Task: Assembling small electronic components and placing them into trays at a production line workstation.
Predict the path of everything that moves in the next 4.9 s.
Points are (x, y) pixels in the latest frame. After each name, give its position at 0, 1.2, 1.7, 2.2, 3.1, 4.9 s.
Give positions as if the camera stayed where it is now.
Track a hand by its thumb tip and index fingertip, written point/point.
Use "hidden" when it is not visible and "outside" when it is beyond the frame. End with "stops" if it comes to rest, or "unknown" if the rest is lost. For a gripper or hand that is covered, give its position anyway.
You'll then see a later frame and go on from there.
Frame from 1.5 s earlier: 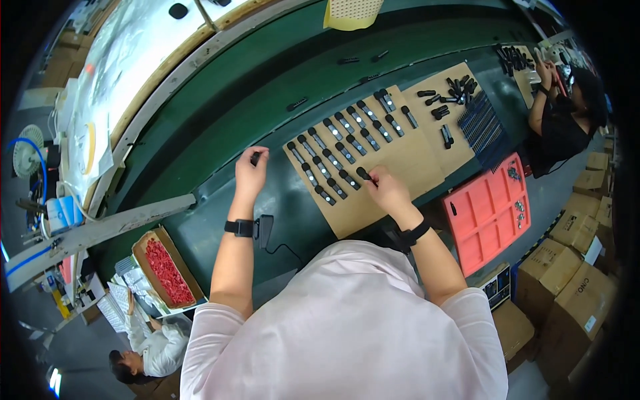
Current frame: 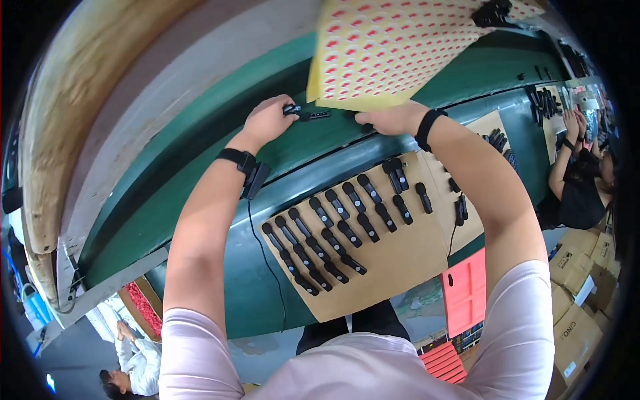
black mini microphone: (291, 109) (284, 350) (265, 398) (269, 384) (261, 318) (281, 398)
black mini microphone: (314, 116) (340, 357) outside outside (371, 229) (375, 278)
black mini microphone: (365, 124) (300, 354) outside (284, 394) (277, 322) outside
left hand: (294, 118)/(289, 106) (308, 344)/(309, 335) (293, 392)/(294, 389) (309, 379)/(303, 377) (278, 319)/(279, 306) (322, 395)/(315, 395)
right hand: (376, 131)/(365, 122) (399, 323)/(396, 293) (326, 397)/(319, 399) (335, 390)/(328, 394) (369, 228)/(374, 220) (338, 396)/outside

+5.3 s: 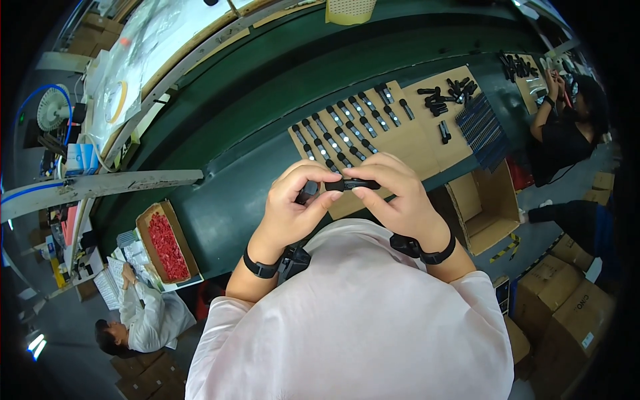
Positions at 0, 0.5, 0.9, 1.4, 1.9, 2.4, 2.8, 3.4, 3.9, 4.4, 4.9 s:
black mini microphone: (307, 191) (302, 180) (312, 184) (335, 184) (348, 193) (349, 196) (351, 193) (342, 192) (343, 200) (344, 193) (341, 180)
black mini microphone: (352, 184) (388, 151) (380, 146) stops
left hand: (335, 194)/(333, 176) (306, 189)/(313, 171) (316, 189)/(322, 166) (338, 192)/(340, 163) (332, 202)/(328, 187) (334, 206)/(330, 192) (334, 202)/(332, 191) (329, 186)/(332, 172) (327, 189)/(338, 172) (328, 193)/(334, 175) (341, 194)/(334, 165)
right hand: (358, 190)/(354, 174) (387, 156)/(392, 150) (383, 151)/(388, 145) (354, 188)/(349, 172) (347, 202)/(346, 180) (348, 207)/(346, 185) (351, 197)/(345, 188) (362, 206)/(341, 186) (364, 230)/(341, 188) (372, 216)/(352, 181) (371, 197)/(357, 171)

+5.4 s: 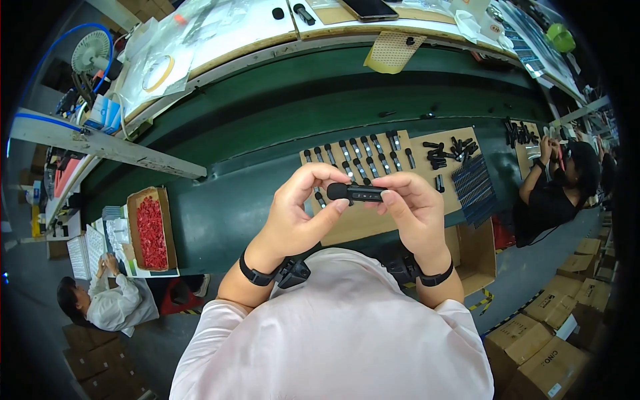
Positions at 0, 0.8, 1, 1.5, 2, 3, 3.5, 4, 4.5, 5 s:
black mini microphone: (357, 193) (344, 197) (340, 196) (337, 201) (277, 102) (242, 38) (242, 30) stops
black mini microphone: hidden (363, 114) (363, 114) (363, 114) (363, 114) (363, 114) (363, 114) (316, 123) (298, 117) (269, 155)
black mini microphone: hidden (387, 110) (387, 110) (387, 110) (387, 110) (387, 110) (387, 110) (357, 106) (348, 99) (342, 125)
left hand: (342, 204)/(341, 181) (331, 210)/(326, 191) (329, 208)/(322, 189) (320, 206)/(314, 190) (265, 121)/(255, 110) (239, 48)/(232, 42) (290, 101)/(291, 94) (307, 141)/(304, 134) (297, 136)/(294, 131) (270, 174)/(267, 165)
right hand: (385, 196)/(374, 181) (381, 192)/(366, 183) (378, 193)/(361, 185) (374, 204)/(357, 194) (376, 203)/(369, 182) (394, 158)/(389, 149) (397, 127)/(395, 123) (375, 133)/(373, 127) (369, 127)/(370, 123) (358, 180)/(360, 167)

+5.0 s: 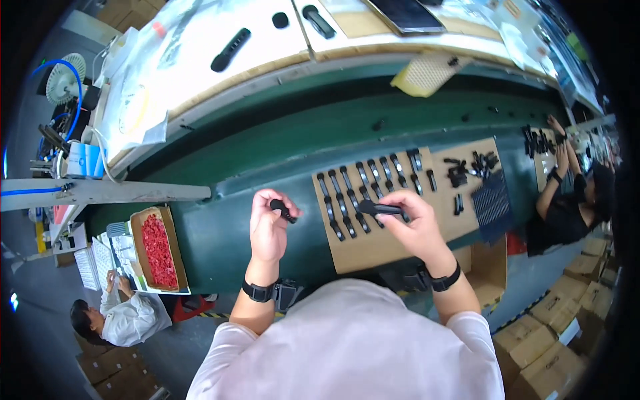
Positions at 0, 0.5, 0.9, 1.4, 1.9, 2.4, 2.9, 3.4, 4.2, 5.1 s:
black mini microphone: (283, 210) (320, 278) (324, 283) (327, 211) (305, 138) (319, 136) (289, 149) (327, 256) (350, 257) (349, 238)
black mini microphone: (382, 209) (382, 295) (382, 298) (398, 231) (414, 205) stops
black mini microphone: (379, 124) (379, 124) (379, 124) (379, 124) (379, 124) (344, 125) (330, 145) (404, 285) (421, 282) (422, 198)
left hand: (282, 207)/(279, 196) (346, 265)/(347, 251) (345, 268)/(350, 257) (327, 206)/(334, 198) (304, 142)/(303, 138) (322, 142)/(317, 137) (295, 150)/(294, 146) (337, 246)/(338, 235) (360, 250)/(360, 236) (334, 240)/(334, 224)
right hand: (380, 215)/(383, 200) (365, 266)/(372, 252) (366, 271)/(370, 254) (391, 239)/(393, 228) (410, 214)/(415, 207) (423, 229)/(428, 222) (391, 216)/(395, 203) (354, 255)/(359, 236) (376, 254)/(381, 240) (415, 202)/(420, 197)

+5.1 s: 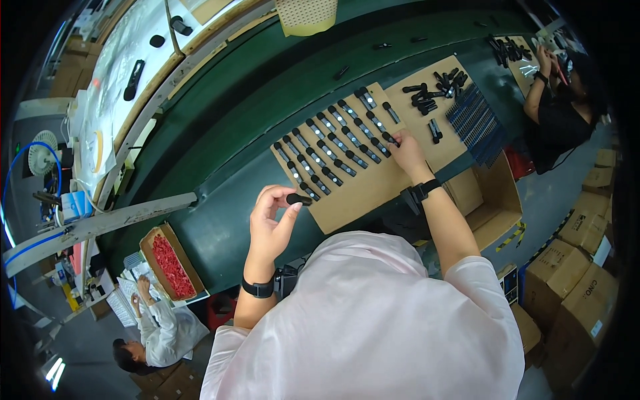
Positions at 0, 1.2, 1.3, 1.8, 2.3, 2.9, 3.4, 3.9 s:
black mini microphone: (299, 200) (319, 226) (319, 229) (316, 234) (333, 206) (404, 134) (396, 134) (396, 134)
black mini microphone: (341, 72) (341, 72) (341, 72) (341, 72) (341, 72) (341, 72) (341, 72) (255, 110)
left hand: (299, 206)/(292, 191) (311, 220)/(305, 210) (312, 222)/(306, 213) (315, 224)/(309, 213) (318, 207)/(316, 197) (249, 192)/(247, 188) (245, 147)/(243, 144) (271, 124)/(265, 119)
right hand: (391, 145)/(395, 139) (331, 222)/(327, 202) (331, 222)/(326, 204) (336, 224)/(330, 205) (350, 200)/(347, 188) (405, 139)/(409, 135) (413, 150)/(417, 144) (431, 197)/(433, 190)

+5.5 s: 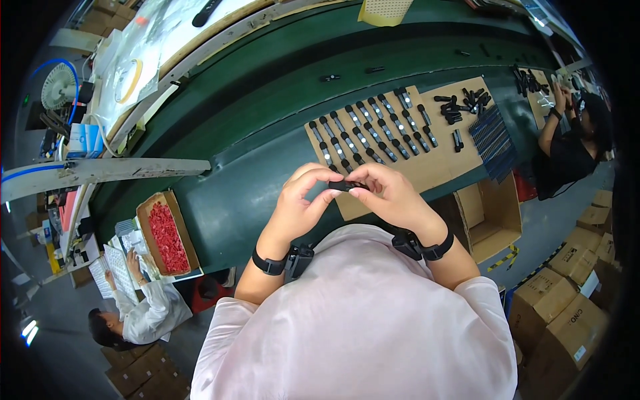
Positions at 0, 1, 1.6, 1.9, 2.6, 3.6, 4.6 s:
black mini microphone: (349, 186) (350, 183) (349, 164) stops
black mini microphone: (330, 78) (330, 78) (304, 83) (318, 129) (334, 192) (369, 192) (365, 182)
black mini microphone: (375, 69) (375, 69) (375, 69) (375, 69) (375, 69) (375, 69) (319, 147)
left hand: (334, 192)/(334, 179) (281, 88)/(280, 86) (300, 100)/(297, 93) (309, 149)/(307, 140) (318, 194)/(317, 184) (293, 102)/(292, 99) (306, 155)/(306, 141)
right hand: (355, 195)/(354, 182) (359, 209)/(366, 199) (378, 214)/(386, 205) (354, 176)/(361, 158) (335, 202)/(339, 189) (371, 202)/(377, 196) (353, 180)/(358, 164)

